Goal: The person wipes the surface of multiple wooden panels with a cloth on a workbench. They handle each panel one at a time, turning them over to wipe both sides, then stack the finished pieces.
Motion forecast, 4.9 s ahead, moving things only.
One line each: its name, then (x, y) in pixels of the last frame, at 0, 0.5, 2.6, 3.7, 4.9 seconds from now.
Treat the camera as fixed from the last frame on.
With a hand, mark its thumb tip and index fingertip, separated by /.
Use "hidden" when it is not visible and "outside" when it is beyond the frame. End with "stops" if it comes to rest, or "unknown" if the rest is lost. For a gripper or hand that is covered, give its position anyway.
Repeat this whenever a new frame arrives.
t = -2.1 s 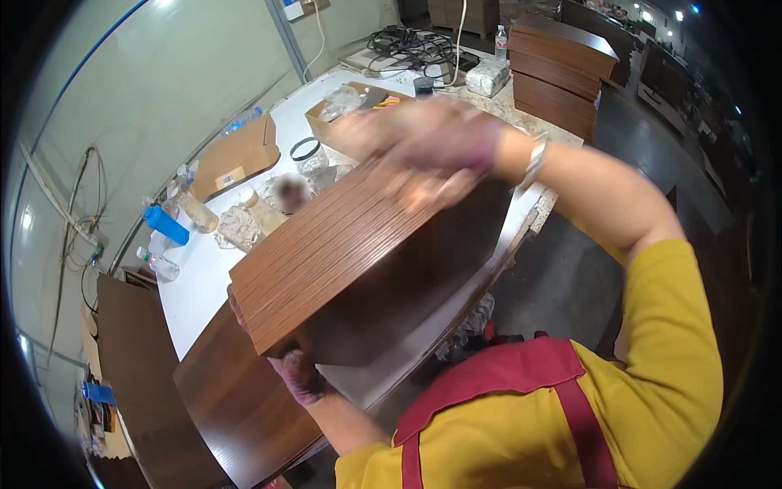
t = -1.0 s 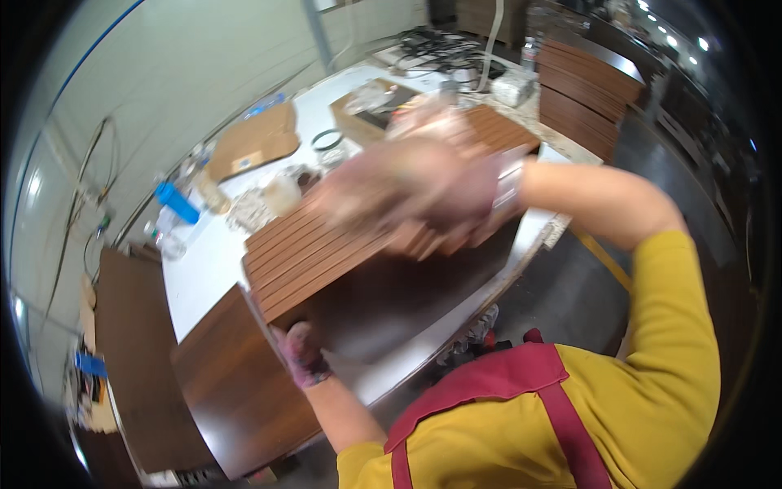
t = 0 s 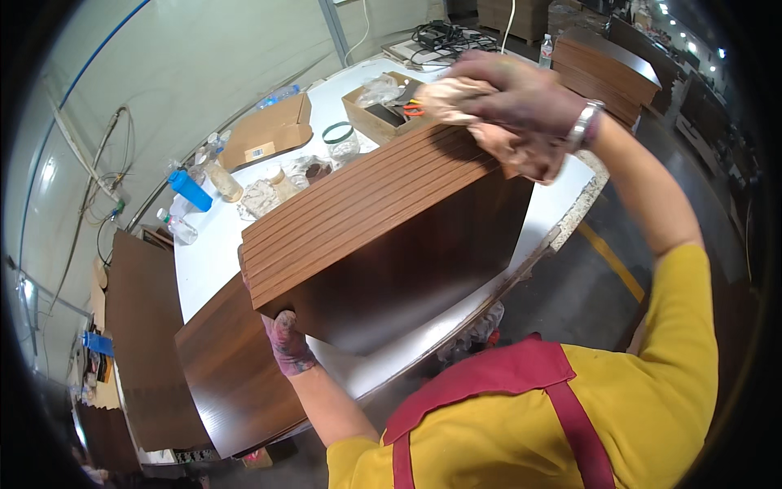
peach wiping cloth: (489, 128) (453, 152) (555, 148) (529, 182) (514, 122)
stack of brown wooden panels: (391, 238) (404, 235) (444, 227) (450, 198) (424, 231)
left hand: (280, 317)/(266, 272) (332, 281)/(314, 189) (341, 304)/(323, 210) (415, 238)/(398, 142) (407, 234)/(376, 139)
right hand: (467, 112)/(442, 83) (414, 138)/(404, 116) (538, 127)/(542, 125) (504, 171)/(491, 180) (517, 174)/(497, 148)

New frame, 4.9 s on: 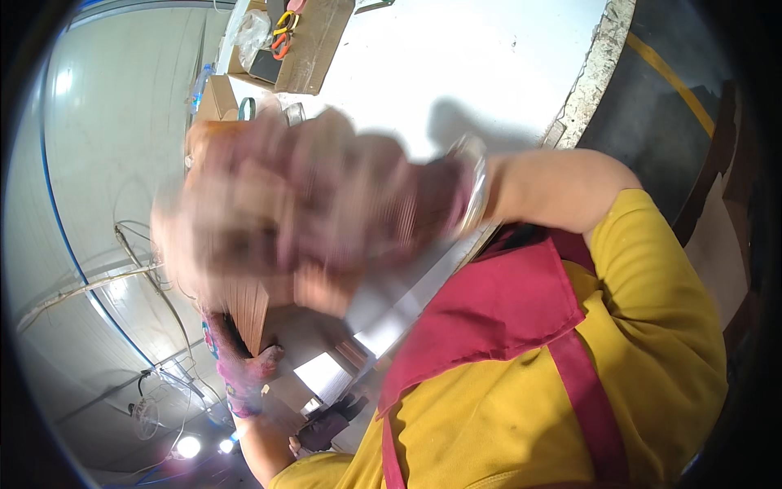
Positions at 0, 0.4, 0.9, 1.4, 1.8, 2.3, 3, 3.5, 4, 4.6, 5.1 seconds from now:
peach wiping cloth: (232, 232) (332, 229) (374, 184) (351, 172) (387, 171) (437, 186) (448, 121) (402, 116) stops
stack of brown wooden panels: (305, 312) (310, 284) (316, 277) (322, 270) (325, 276) (319, 276) (310, 268) (314, 285) (346, 251) (397, 104) (200, 247)
left hand: (279, 355)/(208, 278) (279, 344)/(214, 270) (295, 354)/(223, 285) (297, 349)/(221, 279) (292, 355)/(219, 283) (280, 361)/(211, 284) (297, 335)/(221, 267) (241, 354)/(193, 307) (340, 294)/(325, 288) (366, 191)/(347, 184) (208, 296)/(152, 256)
right hand: (345, 221)/(297, 183) (367, 272)/(325, 209) (359, 181)/(345, 155) (336, 160)/(340, 162) (365, 169)/(347, 153) (431, 224)/(414, 175) (452, 117)/(429, 78) (404, 250)/(339, 141) (454, 211)/(407, 147) outside (116, 277)/(60, 204)

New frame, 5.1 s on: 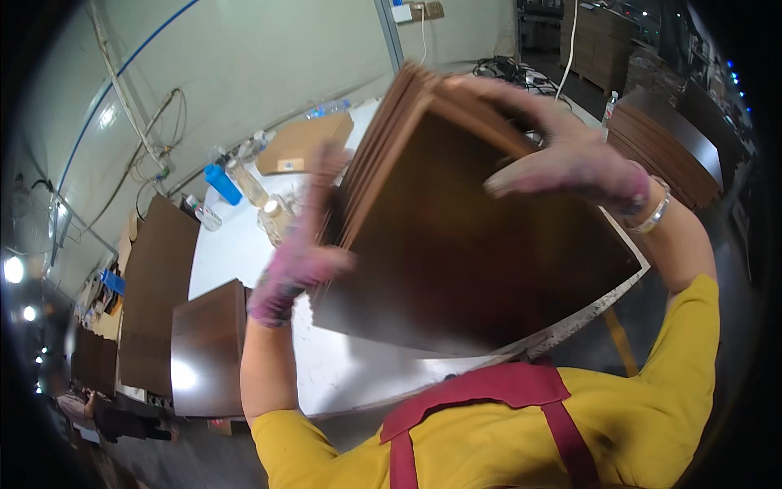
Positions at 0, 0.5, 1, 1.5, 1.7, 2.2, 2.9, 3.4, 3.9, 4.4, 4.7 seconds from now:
stack of brown wooden panels: (470, 226) (352, 306) (384, 287) (374, 283) (378, 282) (375, 263) (489, 361) (633, 429) (655, 471) hidden hidden
left hand: (345, 235)/(310, 155) (283, 321)/(280, 288) (240, 316)/(250, 288) (243, 311)/(251, 298) (256, 316)/(265, 304) (286, 327)/(295, 319) (385, 293)/(400, 286) (626, 321)/(619, 314) (693, 375)/(701, 371) unknown
right hand: (504, 191)/(458, 87) (242, 329)/(224, 246) (593, 249)/(537, 173) (469, 325)/(470, 279) (481, 329)/(474, 288) (443, 305)/(464, 242) (551, 389)/(545, 364) (653, 483)/(658, 458) unknown

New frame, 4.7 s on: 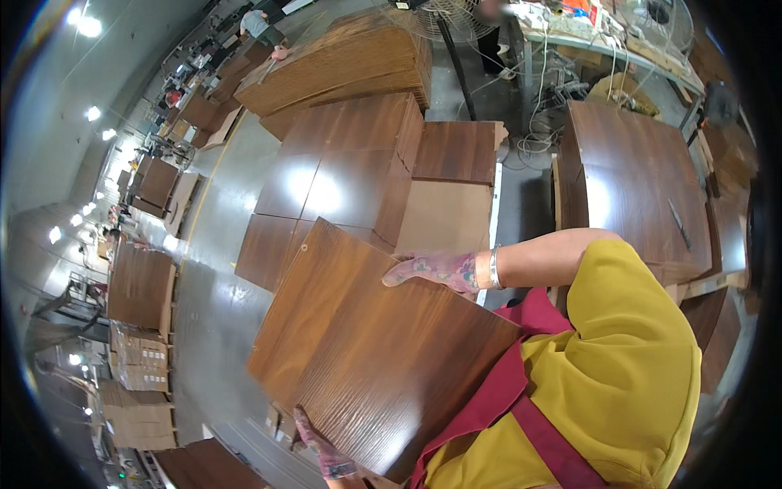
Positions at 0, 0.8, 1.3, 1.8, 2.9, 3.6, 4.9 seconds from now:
stack of brown wooden panels: (373, 348) (432, 211) (457, 151) (459, 120) (444, 137) (448, 141) (441, 141)
left hand: (297, 416)/(299, 399) (384, 328)/(373, 314) (418, 232)/(417, 241) (454, 178)/(458, 182) (442, 192)/(450, 191) (464, 175)/(456, 182) (439, 178)/(438, 181)
right hand: (388, 282)/(382, 280) (420, 146)/(417, 163) (446, 116)/(444, 131) (479, 102)/(480, 110) (460, 110)/(460, 119) (463, 98)/(468, 109) (443, 102)/(448, 109)

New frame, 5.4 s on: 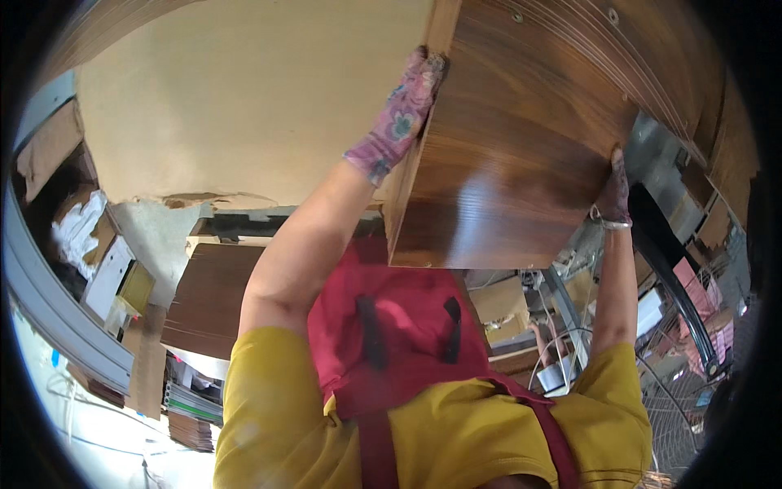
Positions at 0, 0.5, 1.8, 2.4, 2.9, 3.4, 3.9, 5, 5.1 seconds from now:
stack of brown wooden panels: (507, 147) (504, 146) (528, 194) (528, 194) hidden hidden hidden hidden hidden
left hand: (425, 93)/(422, 65) (400, 182)/(395, 156) (249, 263)/(247, 248) (181, 343)/(175, 331) (204, 370)/(201, 363) (145, 378)/(148, 367) (123, 397)/(124, 393) (112, 404)/(111, 397) (110, 403)/(109, 395)
right hand: (619, 157)/(599, 144) (589, 199)/(572, 187) (462, 272)/(459, 248) (427, 234)/(436, 239) (129, 237)/(139, 226) (68, 216)/(73, 209) (42, 317)/(45, 314) (69, 375)/(70, 370) (68, 374)/(69, 369)

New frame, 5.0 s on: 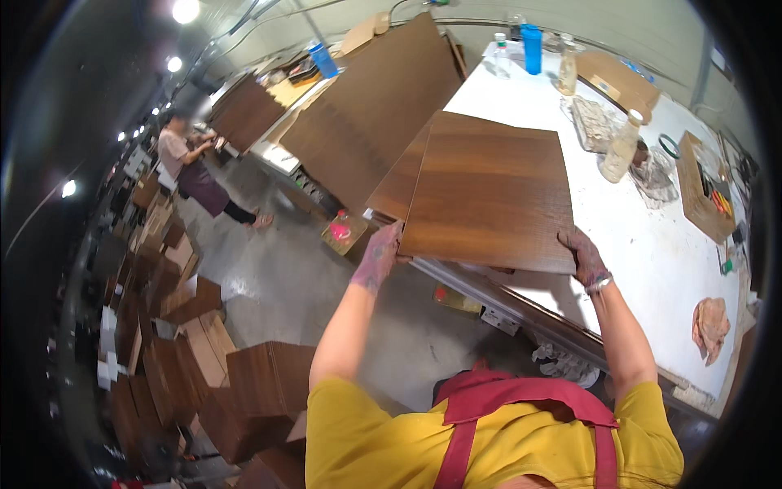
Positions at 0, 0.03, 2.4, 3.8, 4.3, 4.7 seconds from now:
peach wiping cloth: (710, 328) (710, 328) (699, 292) (629, 236) (681, 310) hidden
single brown wooden panel: (489, 196) (491, 202) (637, 292) (646, 277) (650, 244) (717, 310)
left hand: (397, 225)/(406, 226) (405, 225)/(414, 225) (590, 301)/(592, 297) (600, 291)/(604, 285) (659, 206)/(651, 203) (704, 366)/(722, 331)
right hand: (558, 236)/(550, 225) (564, 243)/(556, 229) (685, 286)/(684, 283) (626, 248)/(621, 234) (687, 307)/(683, 298) unknown

